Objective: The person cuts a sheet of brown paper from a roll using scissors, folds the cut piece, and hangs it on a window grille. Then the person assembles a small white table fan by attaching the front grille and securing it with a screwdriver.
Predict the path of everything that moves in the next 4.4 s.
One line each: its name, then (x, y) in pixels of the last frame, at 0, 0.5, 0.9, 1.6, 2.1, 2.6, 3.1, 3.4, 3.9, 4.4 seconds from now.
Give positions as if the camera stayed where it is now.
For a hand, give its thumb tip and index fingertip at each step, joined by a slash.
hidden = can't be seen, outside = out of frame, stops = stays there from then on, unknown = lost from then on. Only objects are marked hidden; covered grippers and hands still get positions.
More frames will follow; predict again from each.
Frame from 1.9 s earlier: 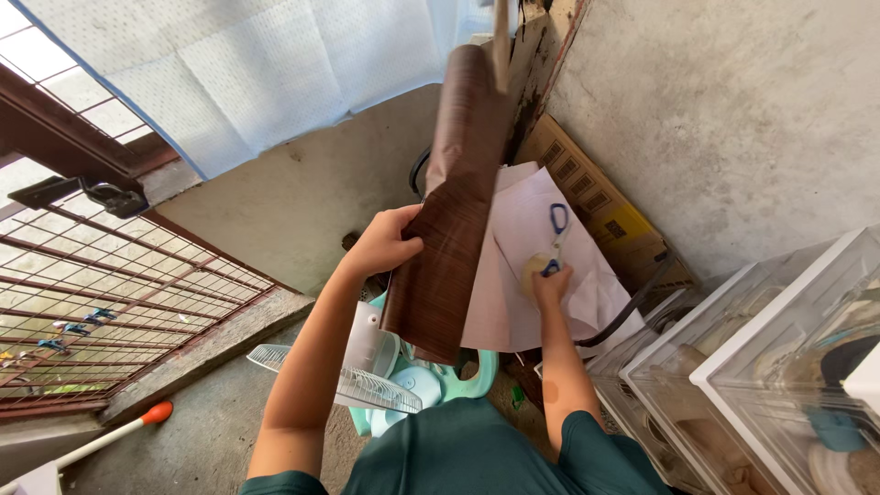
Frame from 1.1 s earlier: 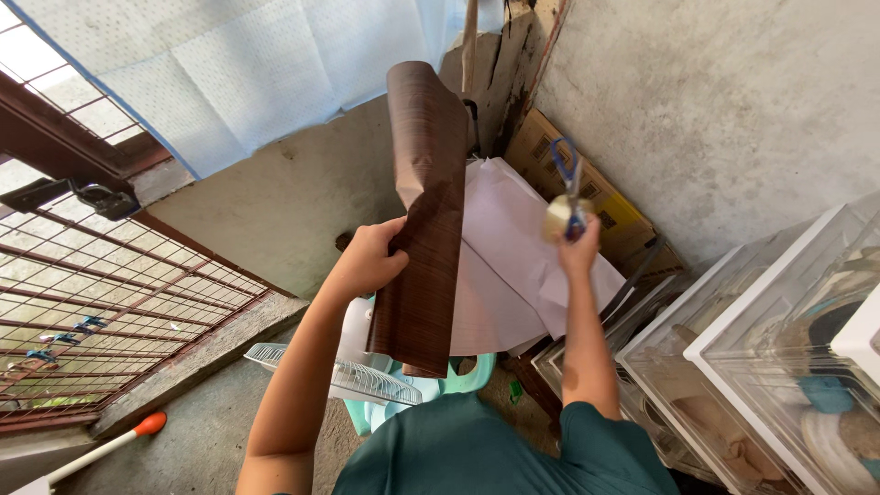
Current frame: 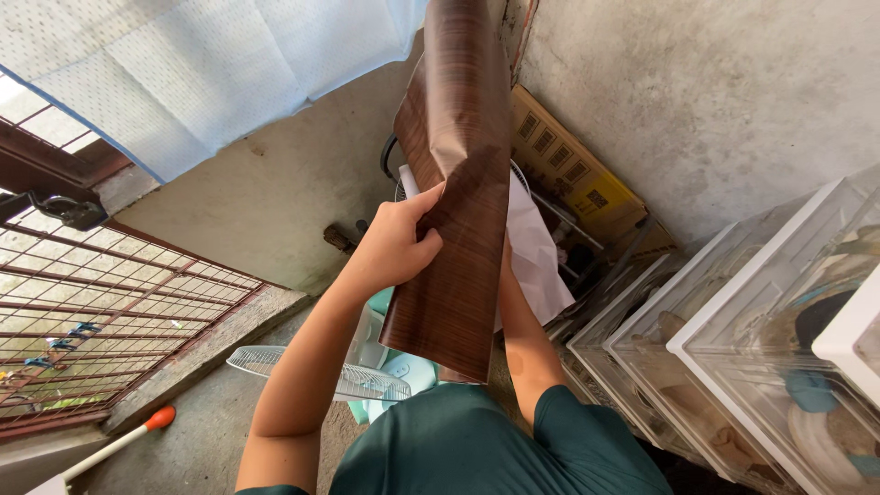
brown wood-grain paper roll: (457, 199) (440, 202) (437, 206) (433, 207) (435, 211) (437, 216) (428, 220) (423, 237) (437, 253) (422, 286)
white backing paper sheet: (533, 258) (509, 247) stops
blue-handled scissors: (574, 209) (586, 196) (585, 216) (579, 228) (571, 226) (593, 223) (584, 232) (597, 270) stops
roll of tape: (564, 239) (573, 229) (573, 246) (591, 254) (599, 257) stops
left hand: (431, 232)/(447, 179) (408, 237)/(420, 195) (406, 241)/(411, 200) (401, 248)/(409, 204) (403, 249)/(410, 206) (410, 253)/(414, 212) (404, 272)/(399, 228) (405, 290)/(393, 245) (417, 300)/(372, 256) (421, 274)/(421, 248)
right hand: (485, 229)/(496, 223) (565, 234)/(590, 221) (575, 241)/(589, 230) (567, 243)/(581, 231) (555, 240)/(592, 226) (575, 235)/(599, 233) (556, 239)/(587, 232) (490, 221)/(474, 223) (458, 244)/(447, 222) (438, 267)/(440, 246)

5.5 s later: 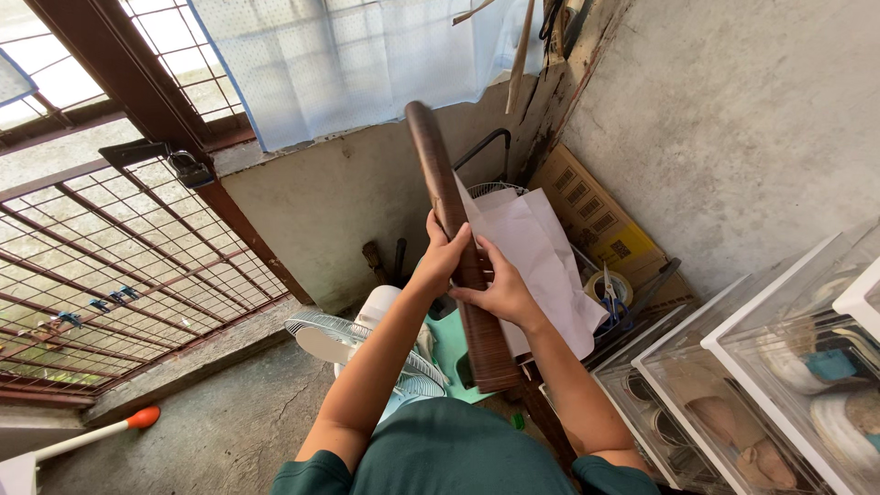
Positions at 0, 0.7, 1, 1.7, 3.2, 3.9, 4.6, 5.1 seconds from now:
brown wood-grain paper roll: (461, 247) (451, 256) (456, 254) (450, 260) (418, 256) (413, 250) (419, 249) (419, 243)
white backing paper sheet: (539, 261) (539, 261) (539, 261) (539, 261) (498, 252) (502, 258) (517, 262) (522, 262)
left hand: (466, 225)/(435, 207) (444, 233)/(425, 220) (457, 239)/(437, 221) (456, 245)/(441, 232) (428, 245)/(405, 233) (429, 249)/(390, 228) (430, 246)/(416, 235) (424, 245)/(416, 231)
right hand: (465, 278)/(479, 238) (456, 297)/(459, 253) (477, 283)/(465, 254) (469, 270)/(468, 251) (435, 284)/(437, 256) (431, 282)/(434, 257) (428, 289)/(439, 255) (436, 285)/(440, 257)

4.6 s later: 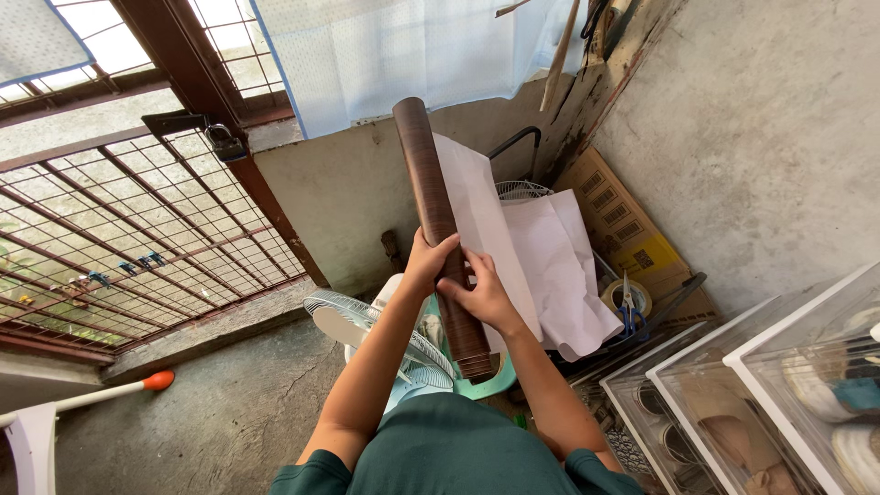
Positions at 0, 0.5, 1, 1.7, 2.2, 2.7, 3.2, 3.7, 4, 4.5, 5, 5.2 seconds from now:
brown wood-grain paper roll: (441, 238) (441, 233) (451, 231) (444, 219) (451, 224) (441, 235) (440, 248) (449, 243) (436, 239) (445, 242) (450, 240) (460, 240)
white backing paper sheet: (536, 261) (543, 261) (546, 262) (544, 267) (548, 268) (541, 279) (533, 279) (536, 282) (532, 288) (537, 301) (542, 302) (547, 316)
left hand: (453, 236)/(439, 224) (446, 235)/(439, 221) (440, 224)/(442, 214) (445, 217)/(441, 205) (463, 233)/(447, 221) (448, 231)/(438, 224) (434, 230)/(428, 225) (432, 230)/(428, 215) (438, 236)/(431, 223) (443, 232)/(424, 216) (451, 236)/(422, 215) (449, 226)/(457, 222)
right hand: (448, 279)/(462, 246) (456, 276)/(461, 248) (463, 269)/(455, 251) (446, 285)/(466, 236) (449, 280)/(469, 241) (450, 284)/(467, 240) (462, 274)/(447, 259) (471, 263)/(456, 258) (461, 265)/(452, 258) (461, 278)/(462, 247) (455, 284)/(470, 250) (472, 272)/(474, 246)

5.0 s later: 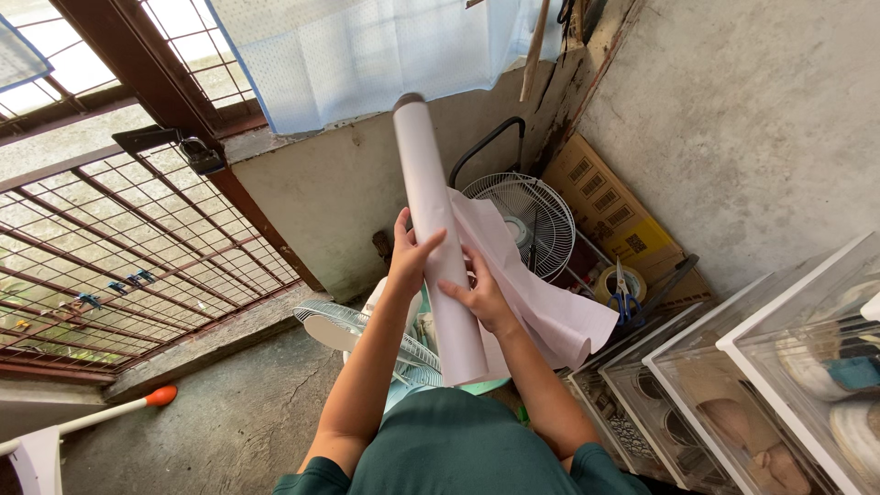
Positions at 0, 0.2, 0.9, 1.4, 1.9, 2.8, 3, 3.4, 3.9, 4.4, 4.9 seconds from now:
brown wood-grain paper roll: (437, 238) (447, 237) (453, 248) (456, 245) (457, 235) (496, 245) (515, 247) (565, 237) (575, 226) (547, 191) (599, 132)
white backing paper sheet: (532, 296) (538, 310) (551, 291) (552, 258) (562, 272) (574, 271) (490, 247) (499, 235) (494, 231) (487, 254) (560, 241)
left hand: (438, 234)/(409, 213) (435, 223)/(444, 218) (445, 229)/(452, 227) (460, 231)/(448, 212) (445, 223)/(449, 208) (455, 231)/(447, 207) (452, 229)/(444, 202) (441, 221)/(427, 193) (448, 226)/(425, 199) (501, 176)/(529, 137) (489, 189)/(520, 130)
right hand: (444, 283)/(458, 247) (460, 270)/(462, 243) (466, 277)/(454, 253) (450, 277)/(460, 246) (488, 249)/(474, 236) (534, 254)/(497, 244) (543, 254)/(515, 246) (586, 249)/(555, 234) (585, 250)/(563, 232) (541, 235)/(561, 182) (607, 154)/(600, 105)

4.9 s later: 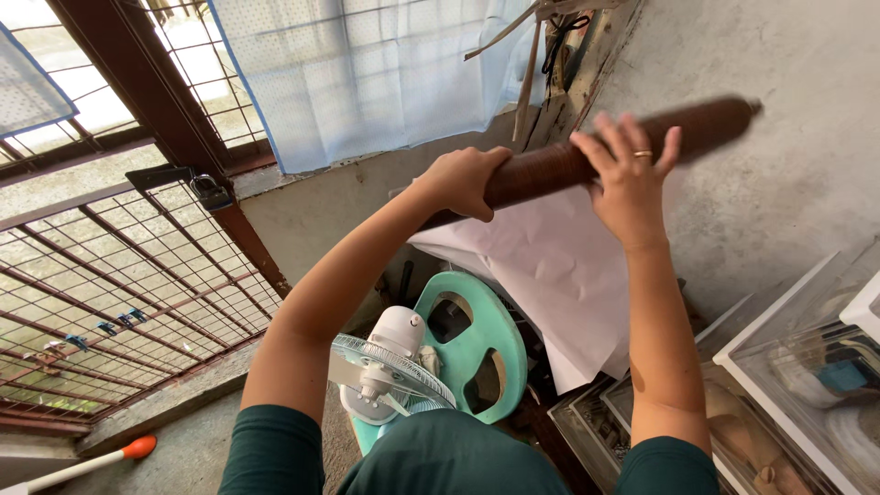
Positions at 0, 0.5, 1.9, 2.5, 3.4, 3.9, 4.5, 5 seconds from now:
brown wood-grain paper roll: (577, 162) (473, 118) (489, 169) (432, 149) (427, 155) (424, 169) (426, 177) (440, 180)
white backing paper sheet: (550, 261) (542, 193) (569, 171) (531, 171) (532, 187) (530, 199) (534, 201) (543, 204)
blue-handled scissors: (616, 310) (616, 310) (616, 310) (612, 296) (525, 327) (499, 363) (492, 361) (500, 356)
left hand: (483, 215)/(508, 163) (427, 176)/(435, 159) (472, 215)/(473, 214) (415, 191)/(418, 197) (427, 204)/(436, 191) (422, 215)/(433, 202) (422, 225)/(433, 214) (436, 231)/(446, 215)
right hand: (587, 182)/(576, 139) (572, 250)/(645, 203) (587, 286)/(598, 278) (587, 317)/(625, 305) (527, 338)/(507, 311) (514, 364)/(470, 368) (502, 361)/(470, 370) (501, 361)/(474, 364)

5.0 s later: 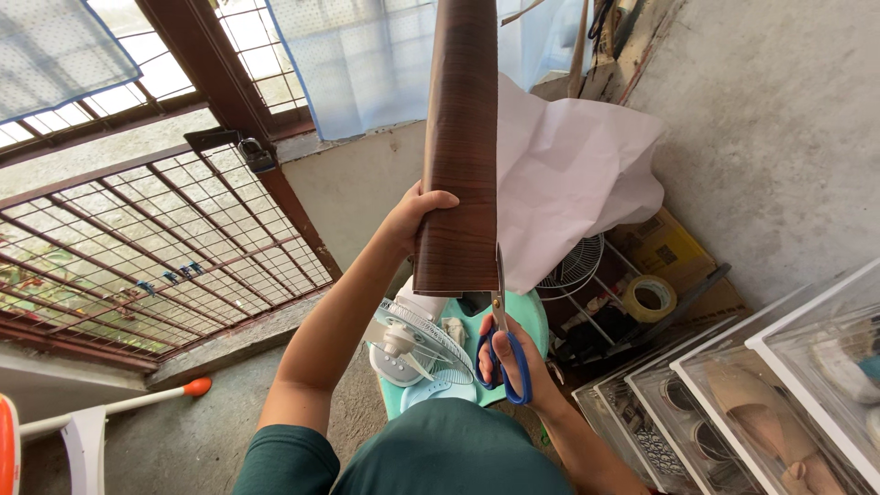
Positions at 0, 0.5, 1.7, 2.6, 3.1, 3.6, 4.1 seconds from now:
brown wood-grain paper roll: (462, 144) (481, 145) (507, 159) (491, 166) (498, 173) (498, 175) (506, 188)
white backing paper sheet: (568, 176) (581, 174) (594, 167) (583, 190) (591, 185) (592, 182) (604, 177)
blue-handled scissors: (502, 327) (520, 319) (539, 294) (531, 290) (533, 276) (530, 265) (547, 250)
left hand: (452, 197)/(466, 182) (468, 207)/(478, 184) (484, 226)/(490, 199) (479, 242)/(477, 213) (475, 262)/(472, 227) (473, 274)/(466, 231) (482, 293)/(476, 245)
right hand: (504, 333)/(480, 334) (523, 325)/(493, 320) (541, 305)/(511, 316) (529, 288)/(499, 297) (530, 275)/(508, 256) (522, 270)/(503, 255) (539, 251)/(522, 238)

